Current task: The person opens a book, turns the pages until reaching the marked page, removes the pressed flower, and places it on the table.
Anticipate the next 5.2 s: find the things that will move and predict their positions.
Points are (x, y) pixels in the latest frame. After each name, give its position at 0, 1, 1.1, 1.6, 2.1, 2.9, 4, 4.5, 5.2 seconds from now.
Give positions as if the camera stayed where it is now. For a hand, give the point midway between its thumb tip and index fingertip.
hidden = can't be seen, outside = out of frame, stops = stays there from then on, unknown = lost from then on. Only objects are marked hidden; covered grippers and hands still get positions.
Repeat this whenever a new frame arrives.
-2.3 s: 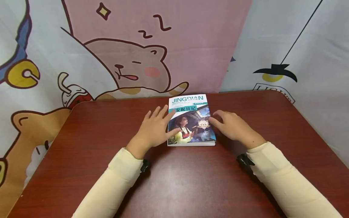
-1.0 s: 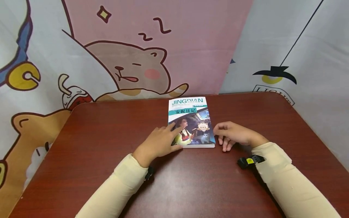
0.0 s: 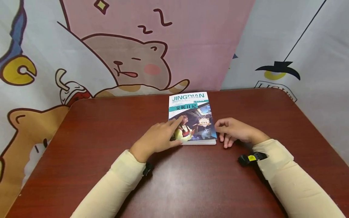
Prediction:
paperback book with teal and white cover: (191, 117) (191, 116) (191, 116) (190, 116) (189, 117) (189, 118) (190, 118) (181, 117) (174, 118)
left hand: (187, 130) (188, 130) (188, 130) (189, 130) (191, 125) (192, 121) (176, 115) (161, 118) (152, 126)

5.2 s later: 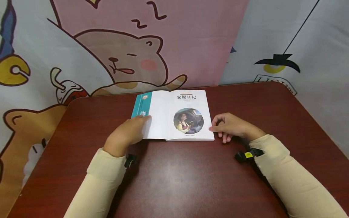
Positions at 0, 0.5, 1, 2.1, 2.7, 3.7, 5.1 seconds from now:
left hand: (149, 124) (149, 129) (154, 131) (189, 133) (190, 133) unknown
right hand: (216, 130) (215, 129) (215, 126) (214, 126) (216, 123) stops

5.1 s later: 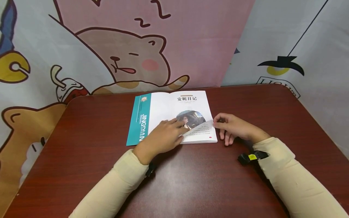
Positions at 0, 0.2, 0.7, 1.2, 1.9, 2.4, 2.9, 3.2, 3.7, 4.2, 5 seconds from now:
left hand: (190, 134) (190, 132) (193, 127) (193, 122) (189, 125) (185, 129) (182, 128) (182, 126) (180, 126) (180, 126) (189, 133)

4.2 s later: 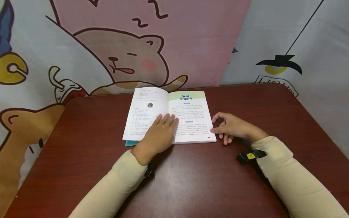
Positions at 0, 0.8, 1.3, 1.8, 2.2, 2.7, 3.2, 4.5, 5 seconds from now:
left hand: (179, 126) (187, 132) stops

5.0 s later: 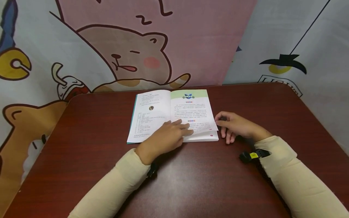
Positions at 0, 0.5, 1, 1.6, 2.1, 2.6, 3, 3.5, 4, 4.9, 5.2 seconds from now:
left hand: (192, 135) (192, 133) (193, 124) (192, 122) (190, 122) (189, 122) (188, 125) (185, 126) stops

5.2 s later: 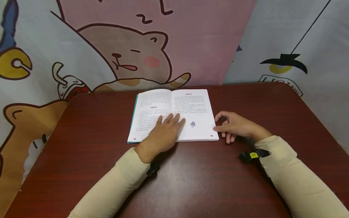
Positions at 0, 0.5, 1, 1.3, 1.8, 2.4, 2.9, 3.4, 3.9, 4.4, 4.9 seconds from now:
left hand: (184, 125) (184, 126) (193, 133) (193, 133) (193, 132) (192, 132) (192, 131) (191, 131) (191, 129) (193, 125) (194, 122)

